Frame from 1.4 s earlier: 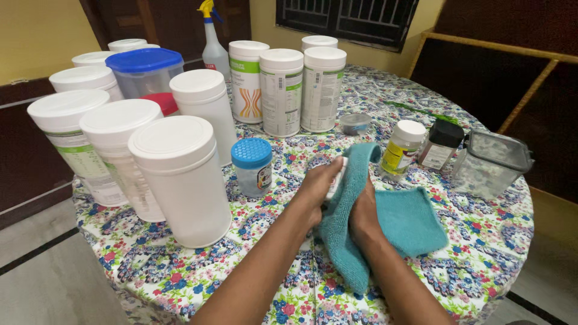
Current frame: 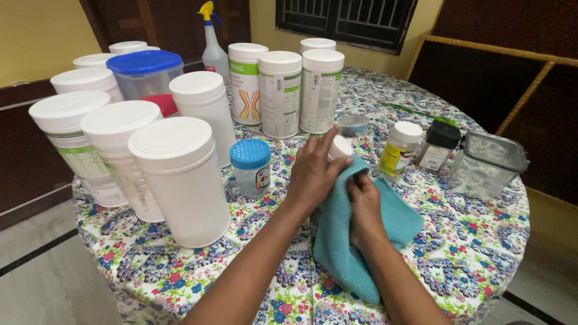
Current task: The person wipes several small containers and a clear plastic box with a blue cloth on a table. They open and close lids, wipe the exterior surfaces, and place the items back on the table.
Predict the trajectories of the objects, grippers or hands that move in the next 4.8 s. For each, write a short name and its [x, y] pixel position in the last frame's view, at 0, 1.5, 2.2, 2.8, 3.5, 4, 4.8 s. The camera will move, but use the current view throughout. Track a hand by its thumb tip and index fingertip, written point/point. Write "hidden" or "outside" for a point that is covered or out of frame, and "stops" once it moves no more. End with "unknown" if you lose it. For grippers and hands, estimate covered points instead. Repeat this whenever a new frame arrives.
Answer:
teal cloth: [352, 227] [352, 224] [354, 225] [351, 220] [370, 214] [343, 225] [341, 214]
small white-capped bottle: [339, 153] [336, 172] [325, 152] [322, 149] [344, 155] [315, 106] [503, 195]
left hand: [351, 163]/[337, 131] [343, 176]/[337, 157] [316, 139]/[336, 151] [313, 132]/[326, 150] [359, 158]/[335, 136] [340, 112]/[309, 81] [493, 201]/[491, 180]
right hand: [358, 173]/[347, 169] [356, 171]/[346, 162] [332, 181]/[335, 159] [330, 185]/[340, 156] [348, 181]/[343, 172] [343, 182]/[347, 180] [492, 202]/[511, 187]

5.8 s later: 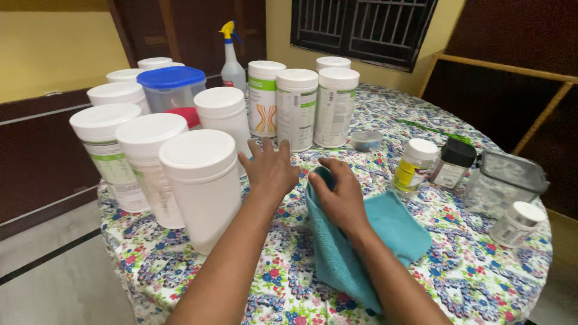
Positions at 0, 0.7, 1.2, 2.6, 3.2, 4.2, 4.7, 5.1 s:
teal cloth: [357, 239] [350, 247] [350, 247] [350, 247] [350, 247] [356, 225] [354, 231] [348, 225]
small clear jar with colorful sticker: [293, 186] [337, 182] [342, 182] [346, 181] [324, 155] [325, 175] [326, 185] [323, 172]
round light-blue lid: [287, 164] [329, 166] [332, 178] [277, 188] [263, 191] stops
left hand: [295, 169]/[282, 146] [344, 178]/[332, 148] [332, 155]/[313, 174] [285, 195]/[274, 175] [305, 151]/[301, 151] [317, 168]/[320, 164] [320, 162]/[326, 170] [325, 167]/[330, 168]
right hand: [312, 176]/[321, 160] [320, 191]/[336, 156] [329, 198]/[347, 158] [334, 199]/[363, 163] [330, 188]/[371, 153] [318, 183]/[331, 158] [348, 173]/[338, 176] [338, 184]/[347, 160]

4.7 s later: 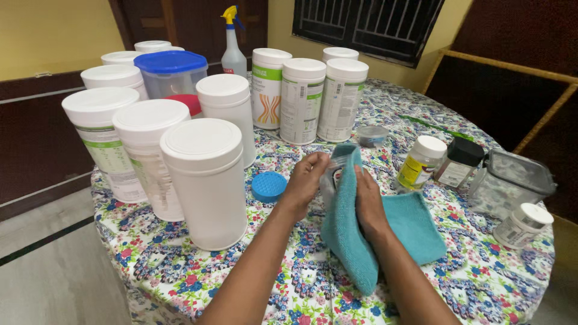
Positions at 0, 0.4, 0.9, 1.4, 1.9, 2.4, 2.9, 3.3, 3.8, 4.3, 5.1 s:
teal cloth: [361, 227] [358, 222] [361, 220] [361, 219] [358, 217] [353, 218] [363, 216] [382, 225] [353, 222] [352, 223] [359, 223]
small clear jar with colorful sticker: [331, 179] [328, 165] [336, 176] [333, 170] [321, 155] [323, 161] [336, 162] [362, 167] [325, 162] [324, 161] [338, 169]
left hand: [326, 155]/[332, 163] [331, 160]/[335, 161] [327, 160]/[338, 163] [324, 164]/[342, 170] [317, 155]/[345, 159] [309, 153]/[331, 157] [338, 162]/[325, 144] [371, 189]/[341, 148] [340, 178]/[310, 147] [330, 160]/[314, 146] [337, 164]/[331, 157]
right hand: [356, 167]/[344, 170] [345, 178]/[355, 153] [365, 174]/[354, 171] [356, 173]/[365, 151] [337, 180]/[363, 151] [341, 181]/[359, 155] [342, 192]/[345, 174] [368, 178]/[359, 175] [354, 176]/[357, 167] [334, 199]/[337, 176] [331, 205]/[330, 190]

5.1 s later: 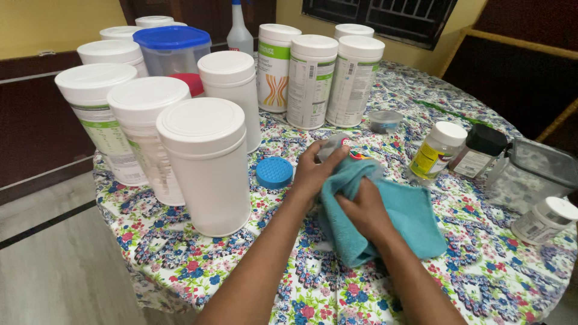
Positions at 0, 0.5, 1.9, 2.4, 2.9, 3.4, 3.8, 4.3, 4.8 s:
teal cloth: [368, 215] [369, 215] [367, 216] [368, 216] [367, 211] [365, 202] [397, 195] [380, 191] [370, 197]
small clear jar with colorful sticker: [348, 157] [346, 158] [336, 157] [336, 158] [335, 158] [333, 162] [340, 152] [346, 164] [338, 142]
left hand: [346, 151]/[340, 144] [341, 149]/[338, 149] [337, 145]/[336, 141] [334, 147]/[334, 143] [323, 143]/[324, 141] [326, 148]/[319, 134] [322, 142]/[322, 140] [330, 147]/[335, 151] [340, 150]/[326, 139]
right hand: [338, 194]/[338, 179] [331, 196]/[333, 181] [330, 193]/[334, 186] [328, 195]/[329, 186] [338, 185]/[336, 178] [348, 178]/[345, 174] [395, 157]/[406, 150] [387, 161]/[383, 159] [360, 170]/[385, 146]

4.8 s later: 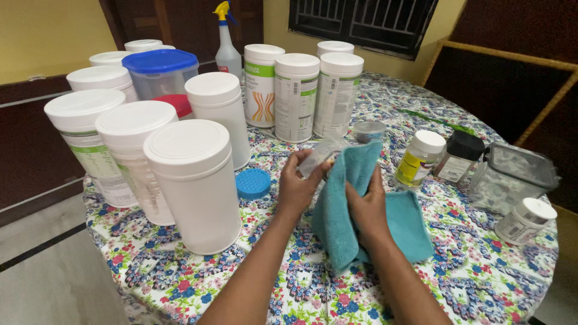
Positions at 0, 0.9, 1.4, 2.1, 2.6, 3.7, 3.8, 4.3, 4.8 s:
teal cloth: [359, 208] [369, 205] [360, 226] [358, 226] [355, 226] [361, 220] [364, 221] [361, 226] [359, 236]
small clear jar with colorful sticker: [321, 158] [317, 170] stops
round light-blue lid: [253, 183] [275, 152] [360, 147] [355, 154] [352, 152] [364, 166] [365, 167] hidden hidden
left hand: [327, 164]/[314, 153] [264, 147]/[262, 132] [350, 155]/[357, 130] [356, 164]/[353, 136] [359, 165]/[353, 130] [357, 177]/[365, 162] [366, 175]/[375, 166] [364, 181]/[370, 165] [365, 186]/[379, 177]
right hand: [348, 182]/[371, 158] [367, 173]/[381, 156] [345, 183]/[366, 151] [354, 181]/[360, 169] [355, 180]/[364, 166] [351, 183]/[364, 152] [383, 169]/[377, 159] [363, 179]/[370, 153] [380, 181]/[376, 166]

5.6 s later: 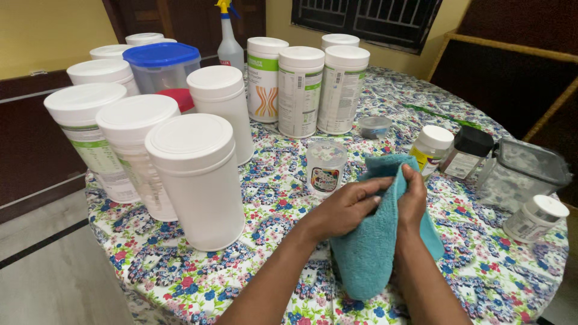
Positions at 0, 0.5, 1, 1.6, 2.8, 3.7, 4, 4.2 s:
small clear jar with colorful sticker: [325, 168] [325, 168] [325, 168] hidden [342, 158] [343, 156] [337, 159] [332, 162]
round light-blue lid: hidden [384, 172] [381, 162] [363, 129] [367, 153] [382, 154] [372, 161] [368, 160]
left hand: [377, 200]/[394, 182] [374, 176]/[390, 161] [370, 168]/[385, 157] [353, 136]/[361, 117] [344, 178]/[353, 126] [351, 160]/[336, 132] [329, 124]/[337, 131] [330, 126]/[340, 135]
right hand: [410, 164]/[397, 171] [405, 164]/[386, 172] [397, 168]/[399, 146] [366, 130]/[373, 111] [368, 187]/[359, 126] [386, 188]/[374, 126] [374, 192]/[359, 136] [375, 193]/[354, 143]

